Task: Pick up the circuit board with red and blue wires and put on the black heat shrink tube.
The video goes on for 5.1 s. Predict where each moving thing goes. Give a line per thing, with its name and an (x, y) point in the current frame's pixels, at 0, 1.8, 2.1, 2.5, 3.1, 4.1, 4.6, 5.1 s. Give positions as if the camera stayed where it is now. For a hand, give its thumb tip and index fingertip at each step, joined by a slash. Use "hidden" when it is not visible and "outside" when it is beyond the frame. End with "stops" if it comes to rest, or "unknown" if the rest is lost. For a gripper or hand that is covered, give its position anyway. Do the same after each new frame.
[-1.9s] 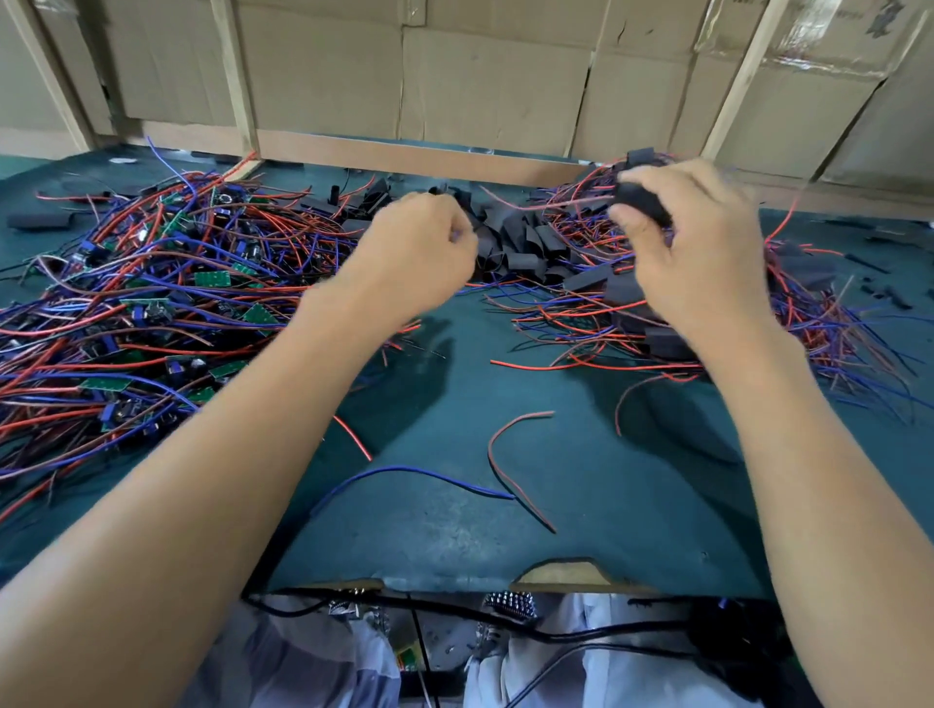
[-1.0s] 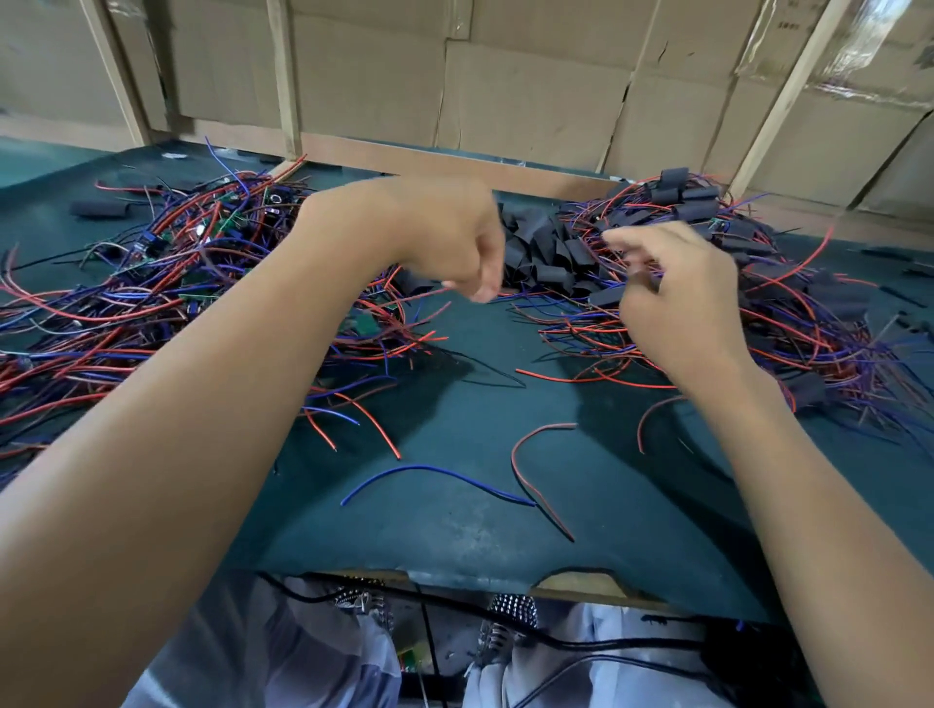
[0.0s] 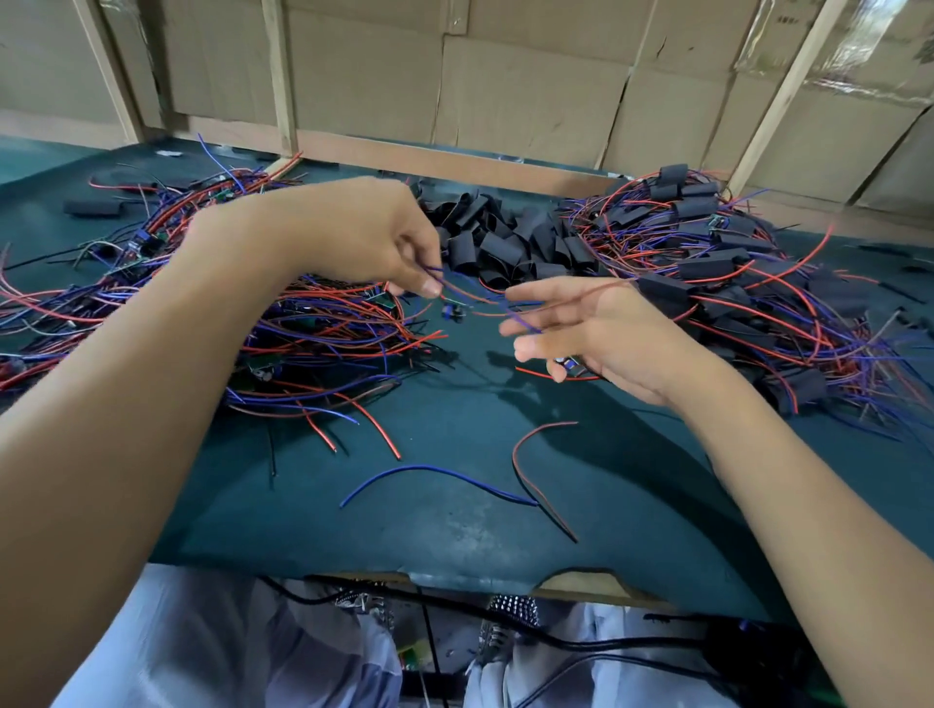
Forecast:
small green circuit board with wires: (571, 365) hidden hidden (620, 381) (611, 373) hidden hidden hidden
black heat shrink tube: hidden hidden hidden hidden (509, 283) (509, 283) (507, 299) (422, 250)
left hand: (442, 291)/(435, 290) (387, 283)/(392, 275) (391, 295)/(423, 276) (399, 303)/(428, 276) (519, 307)/(515, 256) (518, 303)/(514, 262) (501, 295)/(501, 296) (432, 242)/(436, 245)
right hand: (522, 353)/(509, 310) (511, 342)/(506, 345) (534, 322)/(516, 313) (536, 295)/(527, 296) (588, 248)/(569, 249) (544, 294)/(544, 279) (533, 307)/(548, 281) (564, 290)/(564, 291)

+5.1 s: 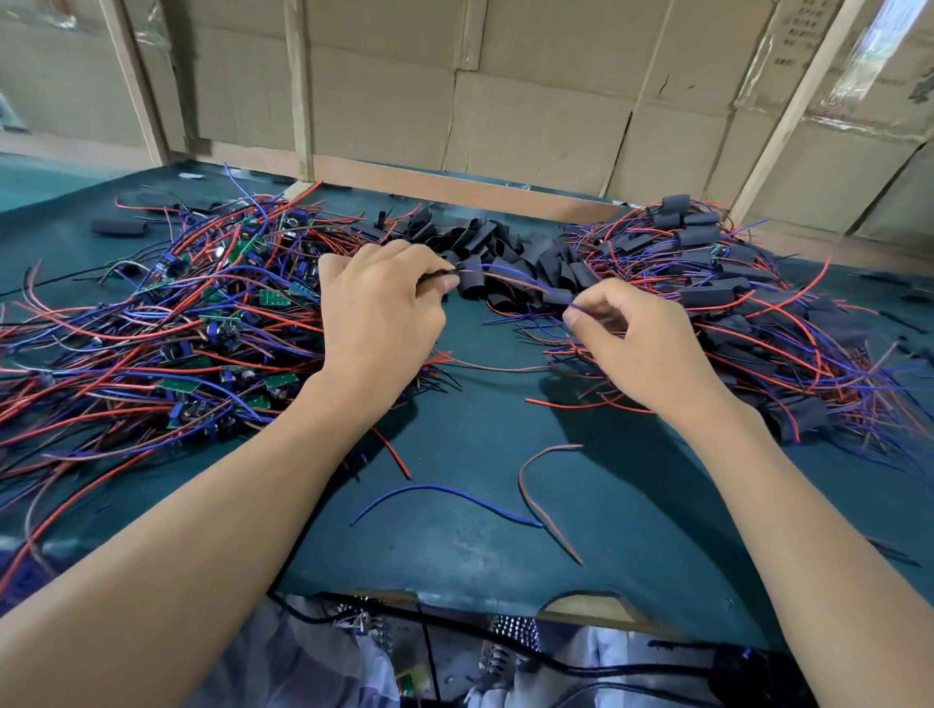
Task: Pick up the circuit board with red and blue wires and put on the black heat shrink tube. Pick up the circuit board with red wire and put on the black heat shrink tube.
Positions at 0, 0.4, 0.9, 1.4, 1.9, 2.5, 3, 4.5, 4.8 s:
black heat shrink tube: (435, 276) (498, 297) (474, 284) (516, 305) (516, 301) (520, 303) (526, 307) hidden hidden
left hand: (444, 268)/(448, 271) (494, 316)/(491, 272) (476, 302)/(471, 256) (516, 321)/(514, 278) (514, 321)/(514, 268) (524, 321)/(519, 272) (527, 323)/(524, 278) (469, 345)/(461, 336) (465, 338)/(493, 292)
right hand: (570, 316)/(570, 317) (555, 321)/(539, 286) (560, 302)/(553, 313) (556, 310)/(539, 287) (560, 308)/(559, 290) (559, 306)/(560, 288) (547, 314)/(558, 298) (773, 266)/(764, 214) (570, 326)/(544, 303)

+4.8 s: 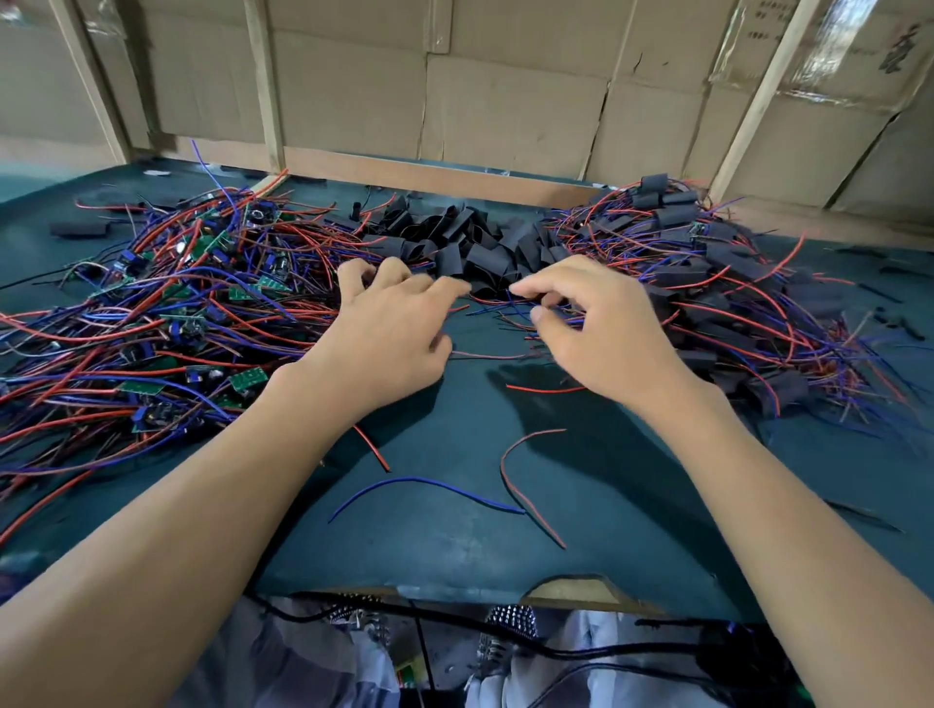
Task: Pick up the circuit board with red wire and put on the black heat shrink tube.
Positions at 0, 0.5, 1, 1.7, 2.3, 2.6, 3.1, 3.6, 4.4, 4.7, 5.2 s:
small green circuit board with wires: hidden hidden hidden (478, 346) (554, 276) (543, 269) (508, 208) (538, 251) (579, 310) (570, 311) hidden
left hand: (438, 331)/(465, 282) (469, 314)/(508, 251) (490, 309)/(515, 267) (464, 332)/(459, 333) (490, 275)/(472, 228) (497, 298)/(501, 285) (444, 231)/(448, 226) (482, 289)/(487, 290) (459, 276)/(417, 247) (424, 272)/(408, 272) (431, 275)/(420, 264)
right hand: (545, 313)/(517, 291) (492, 340)/(483, 315) (504, 320)/(490, 296) (616, 261)/(614, 250) (538, 287)/(539, 267) (543, 280)/(542, 256) (597, 248)/(595, 229) (501, 313)/(483, 314) (528, 289)/(533, 316) (523, 291)/(531, 319) (516, 294)/(522, 323)

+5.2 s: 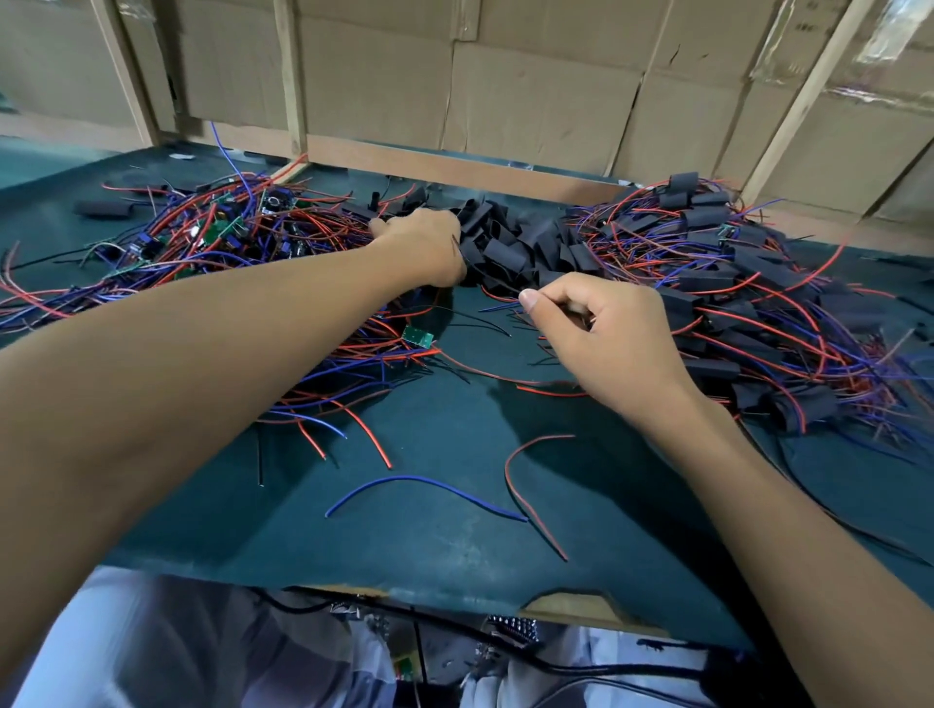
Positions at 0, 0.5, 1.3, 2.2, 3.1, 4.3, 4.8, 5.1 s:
small green circuit board with wires: hidden hidden hidden (530, 268) (527, 287) (722, 237) hidden hidden
black heat shrink tube: hidden (489, 254) (516, 294) (502, 279) (511, 288) (722, 238) hidden hidden
left hand: (446, 270)/(434, 258) (487, 278)/(493, 212) (508, 310)/(520, 264) (486, 298)/(493, 235) (499, 296)/(510, 256) (423, 298)/(400, 297) (445, 334)/(468, 303) (428, 333)/(472, 317)
right hand: (530, 294)/(535, 324) (604, 257)/(614, 286) (553, 276)/(552, 305) (563, 271)/(550, 260) (548, 292)/(541, 279) (748, 259)/(742, 236) (704, 274)/(683, 232) (657, 267)/(617, 247)

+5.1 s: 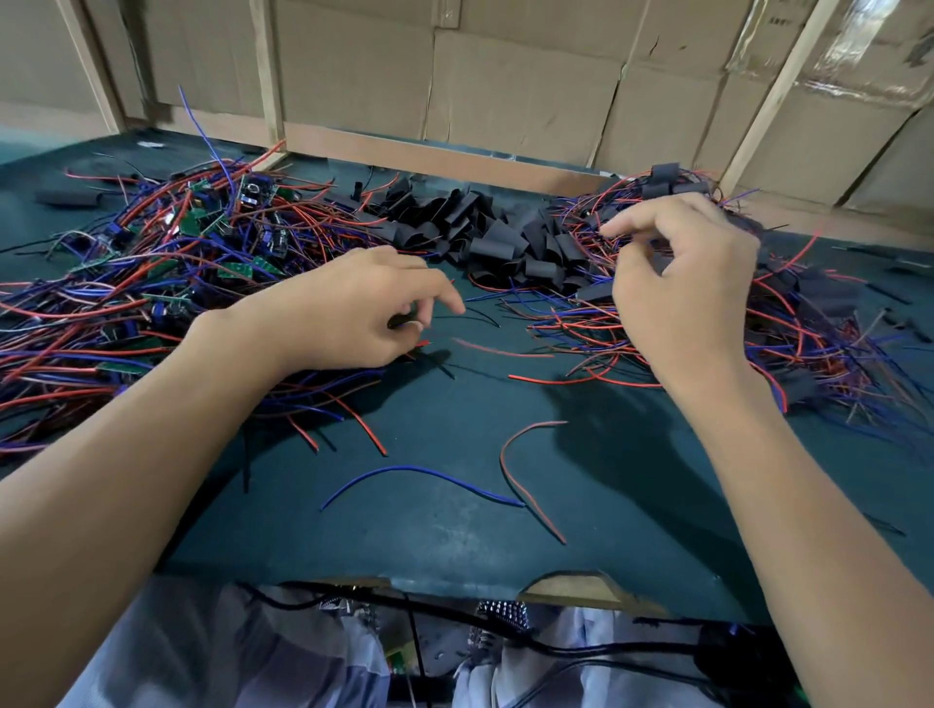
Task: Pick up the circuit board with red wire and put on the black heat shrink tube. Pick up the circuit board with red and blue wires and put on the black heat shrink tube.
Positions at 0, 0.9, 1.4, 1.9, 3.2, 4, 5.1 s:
small green circuit board with wires: hidden (529, 326) (519, 303) (509, 280) (610, 350) (605, 354) hidden
black heat shrink tube: hidden hidden hidden hidden hidden (502, 266) (459, 234)
left hand: (418, 322)/(463, 305) (480, 287)/(461, 300) (438, 264)/(480, 259) (439, 246)/(454, 237) (492, 281)/(495, 258) (518, 286)/(524, 225) (469, 251)/(461, 210)
right hand: (646, 252)/(607, 233) (529, 297)/(523, 280) (524, 291)/(518, 296) (614, 249)/(732, 181) (586, 244)/(565, 245) (565, 242)/(564, 264) (590, 245)/(559, 231)

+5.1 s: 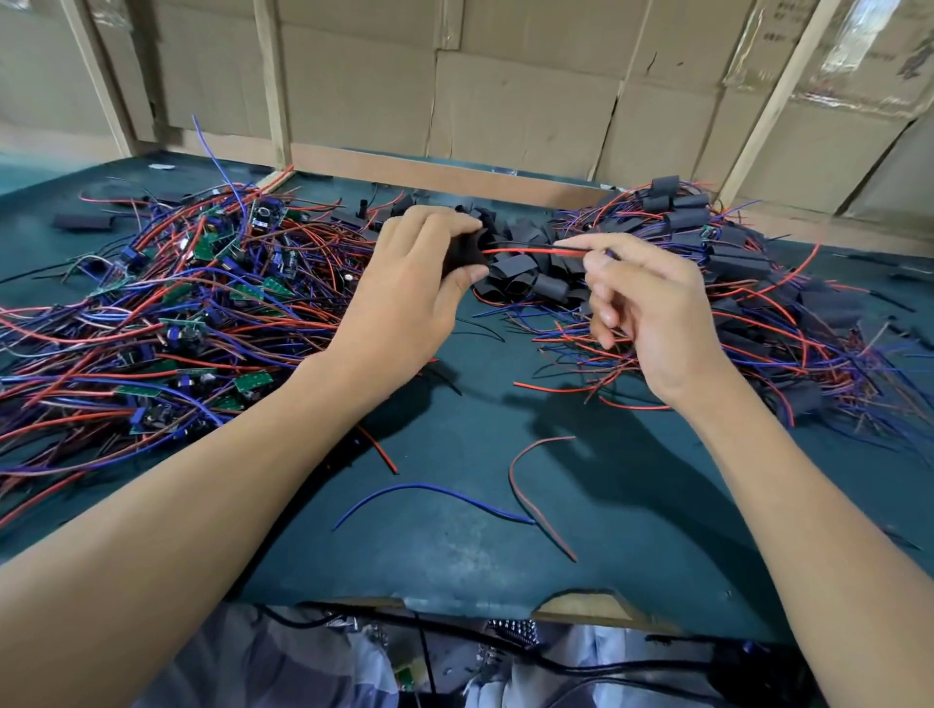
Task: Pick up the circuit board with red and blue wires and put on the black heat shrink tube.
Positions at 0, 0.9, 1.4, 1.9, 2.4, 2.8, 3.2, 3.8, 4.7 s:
small green circuit board with wires: hidden (538, 277) (532, 275) (532, 279) (585, 246) hidden hidden hidden hidden
black heat shrink tube: (464, 253) (508, 283) (502, 269) (516, 281) (585, 246) (705, 267) hidden hidden hidden
left hand: (475, 269)/(466, 229) (510, 300)/(515, 262) (500, 285)/(503, 244) (507, 288)/(512, 253) (459, 252)/(436, 201) (388, 297)/(378, 296) (462, 244)/(459, 245) (501, 286)/(498, 260) (510, 317)/(513, 322)
right hand: (594, 263)/(563, 249) (543, 287)/(561, 267) (554, 282)/(560, 255) (544, 286)/(549, 267) (610, 256)/(615, 229) (755, 269)/(735, 256) (683, 236)/(686, 192) (596, 239)/(586, 238) (692, 198)/(665, 204)

